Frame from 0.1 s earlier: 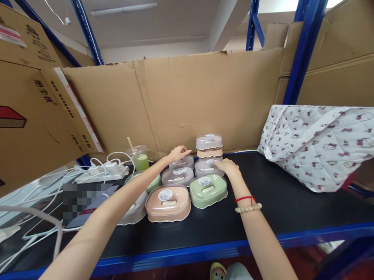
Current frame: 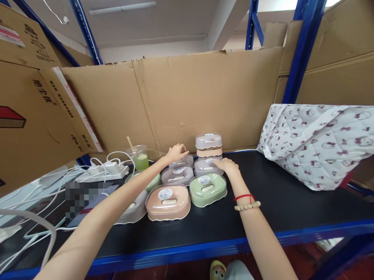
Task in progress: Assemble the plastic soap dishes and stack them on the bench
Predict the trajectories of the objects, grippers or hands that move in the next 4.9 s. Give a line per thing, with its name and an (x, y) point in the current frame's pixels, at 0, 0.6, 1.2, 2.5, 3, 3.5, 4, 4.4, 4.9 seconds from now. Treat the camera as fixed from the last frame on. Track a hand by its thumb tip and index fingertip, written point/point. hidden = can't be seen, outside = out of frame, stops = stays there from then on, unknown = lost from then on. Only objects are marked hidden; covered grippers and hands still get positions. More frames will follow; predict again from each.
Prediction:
green soap dish: (208, 191) (208, 191) (208, 191) (208, 191) (208, 191) (217, 186) (183, 142) stops
pink soap dish: (168, 203) (168, 203) (168, 203) (168, 203) (168, 203) (168, 203) (168, 203) (168, 203) (205, 200)
gray soap dish: (207, 166) (210, 166) (210, 165) (186, 153) stops
clear plastic lid: (207, 185) (207, 185) (207, 185) (207, 185) (207, 185) (216, 181) (182, 138) stops
clear plastic lid: (207, 163) (209, 163) (210, 162) (185, 150) (185, 150) (185, 150) hidden hidden hidden
left hand: (189, 153)/(187, 154) (204, 176)/(202, 158) (206, 176)/(211, 155) (186, 160)/(186, 145) (189, 159)/(187, 142) (215, 200)/(218, 168) (182, 150)/(186, 133) (186, 155)/(179, 126) (207, 218)/(209, 188)
right hand: (210, 161)/(218, 162) (212, 160)/(218, 165) (222, 154)/(219, 161) (214, 155)/(213, 157) (202, 173)/(209, 171) (218, 156)/(219, 161) (229, 147)/(224, 152) (221, 147)/(216, 152) (218, 149)/(215, 154)

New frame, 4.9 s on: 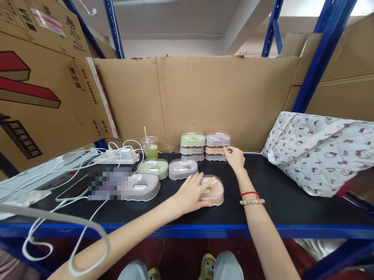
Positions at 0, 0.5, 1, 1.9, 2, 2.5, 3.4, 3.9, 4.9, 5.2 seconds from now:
green soap dish: (153, 169) (153, 169) (153, 169) (153, 169) (153, 169) (153, 169) (153, 169) (158, 169) (191, 171) (185, 171)
pink soap dish: (209, 191) (243, 167) (245, 160) (242, 158) stops
gray soap dish: (183, 169) (183, 169) (218, 172) (255, 154) (255, 145) (245, 149) (242, 150) stops
gray soap dish: (140, 187) (140, 187) (140, 187) (140, 187) (140, 187) (140, 187) (213, 183) (212, 174) (241, 139) (243, 140)
clear plastic lid: (153, 166) (153, 166) (153, 166) (153, 166) (153, 166) (153, 166) (153, 166) (158, 166) (188, 166) (183, 166)
left hand: (209, 206)/(213, 181) (233, 186)/(226, 161) (219, 184)/(223, 169) (252, 166)/(255, 146) (252, 156)/(254, 138) (243, 156)/(245, 141) (218, 190)/(209, 165) (172, 177)/(170, 161) (190, 182)/(187, 158) (186, 183)/(185, 160)
right hand: (225, 147)/(221, 152) (229, 158)/(237, 154) (241, 158)/(237, 154) (278, 149)/(277, 141) (279, 149)/(278, 141) (269, 147)/(267, 140) (219, 150)/(218, 148) (207, 186)/(206, 160) (230, 146)/(226, 131) (189, 186)/(181, 162)

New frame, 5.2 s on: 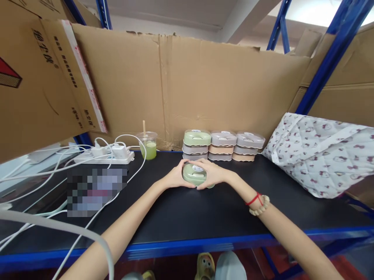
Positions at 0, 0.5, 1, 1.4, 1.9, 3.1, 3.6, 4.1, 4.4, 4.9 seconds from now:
green soap dish: (197, 138) (197, 138) (197, 138) (197, 138) (197, 138) (197, 138) (199, 139) (206, 166) (198, 164) (190, 152)
green soap dish: (195, 174) (188, 174) (190, 175) (194, 165) (195, 170) (206, 172) stops
clear plastic lid: (196, 170) (216, 171) (229, 173) (229, 173) (229, 173) (230, 170) (240, 172) stops
clear plastic lid: (197, 134) (197, 134) (197, 134) (197, 134) (197, 134) (197, 134) (200, 134) (212, 158) (229, 153) (234, 166)
cream soap dish tray: hidden hidden hidden (188, 179) (168, 177) (187, 169) (176, 171) stops
left hand: (194, 187)/(191, 161) (179, 188)/(181, 165) (182, 189)/(184, 160) (172, 189)/(181, 162) (155, 185)/(162, 160) (186, 171)/(183, 154) (198, 143)/(196, 131) (206, 171)/(199, 152) (195, 165)/(187, 147) (187, 154)/(177, 152)
right hand: (198, 190)/(187, 163) (216, 187)/(208, 163) (189, 187)/(186, 169) (195, 171)/(192, 164) (196, 177)/(195, 165) (224, 179)/(216, 164) (224, 153)/(219, 152) (210, 173)/(204, 151) (221, 161)/(213, 149) (230, 170)/(224, 158)

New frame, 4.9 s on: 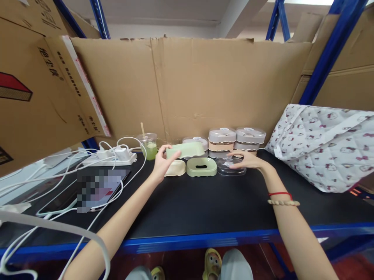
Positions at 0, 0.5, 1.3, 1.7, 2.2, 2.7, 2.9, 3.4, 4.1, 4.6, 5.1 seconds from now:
green soap dish: (185, 150) (200, 167) (206, 147) (201, 160) (199, 160) (202, 163) stops
cream soap dish tray: hidden hidden (177, 150) (164, 157) (160, 154) (171, 157) (174, 156) (169, 155) (173, 164) (169, 167) (169, 167)
left hand: (182, 153)/(173, 151) (200, 175)/(193, 155) (164, 142)/(166, 140) (148, 144)/(153, 146) (143, 144)/(149, 145) (156, 151)/(157, 145) (159, 149)/(159, 143) (159, 146)/(160, 147) (162, 157)/(165, 154) (199, 149)/(194, 137) (200, 150)/(188, 131)
right hand: (228, 166)/(223, 155) (203, 180)/(195, 158) (206, 157)/(207, 149) (201, 169)/(201, 166) (198, 170)/(197, 157) (189, 175)/(185, 166) (192, 171)/(184, 166) (191, 169)/(185, 164) (207, 155)/(205, 155) (215, 151)/(207, 150) (205, 157)/(208, 140)

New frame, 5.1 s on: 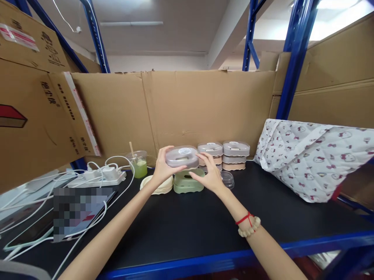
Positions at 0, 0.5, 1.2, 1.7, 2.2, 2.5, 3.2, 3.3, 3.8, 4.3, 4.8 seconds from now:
green soap dish: (188, 177) (188, 177) (188, 177) (188, 177) (188, 177) (188, 177) (188, 177) (188, 177) (188, 177) (188, 177) (198, 187)
green soap dish: (188, 187) (188, 187) (188, 187) (188, 187) (188, 187) (188, 187) (188, 187) (188, 187) (188, 187) (188, 187) (198, 192)
gray soap dish: (183, 158) (183, 175) (188, 166) (188, 173) (188, 173) (188, 173) (188, 173) (188, 173) (188, 173) (188, 173) (193, 175)
clear plastic lid: (183, 153) (184, 167) (217, 175) (215, 178) (218, 179) stops
clear plastic lid: hidden hidden hidden hidden hidden hidden hidden hidden (180, 163) (180, 143) (214, 169)
cream soap dish tray: hidden (187, 209) (187, 209) (192, 209) (164, 168) (159, 180) (156, 182) stops
left hand: (185, 166)/(174, 148) (186, 181)/(175, 157) (188, 172)/(185, 164) (198, 226)/(201, 199) (170, 185)/(172, 155) (161, 190)/(164, 166) (165, 160)/(167, 150) (171, 164)/(175, 151) (177, 171)/(182, 161) (178, 150)/(174, 142) (196, 197)/(197, 176)
right hand: (190, 173)/(192, 156) (195, 170)/(193, 159) (222, 182)/(217, 173) (217, 183)/(213, 171) (212, 178)/(214, 171) (210, 178)/(214, 170) (214, 181)/(213, 166) (214, 175)/(215, 164) (213, 171)/(215, 163) (211, 168)/(215, 151) (215, 165)/(207, 166)

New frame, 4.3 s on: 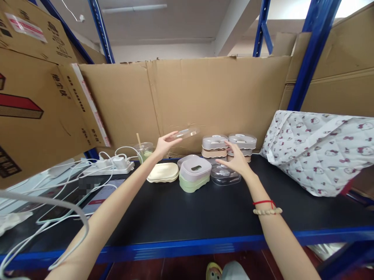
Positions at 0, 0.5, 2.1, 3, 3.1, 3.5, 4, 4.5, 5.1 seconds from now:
green soap dish: (195, 181) (202, 178) (194, 175) stops
green soap dish: (193, 188) (203, 182) (194, 181) stops
gray soap dish: (184, 162) (184, 162) (188, 155) (200, 152) (199, 153) (195, 155) (190, 157) stops
clear plastic lid: (186, 134) (219, 160) (225, 164) (218, 168) stops
left hand: (183, 142)/(180, 134) (200, 187)/(202, 167) (187, 161)/(189, 158) (198, 164)/(199, 151) (197, 167)/(198, 150) (195, 167)/(180, 140) (185, 158)/(181, 143) (183, 156)/(181, 143) (185, 155)/(182, 144)
right hand: (216, 160)/(220, 143) (219, 157)/(212, 158) (217, 165)/(215, 163) (212, 151)/(211, 141) (213, 148)/(210, 142) (202, 159)/(202, 148) (194, 172)/(193, 152) (195, 169)/(193, 154) (194, 169)/(192, 157)

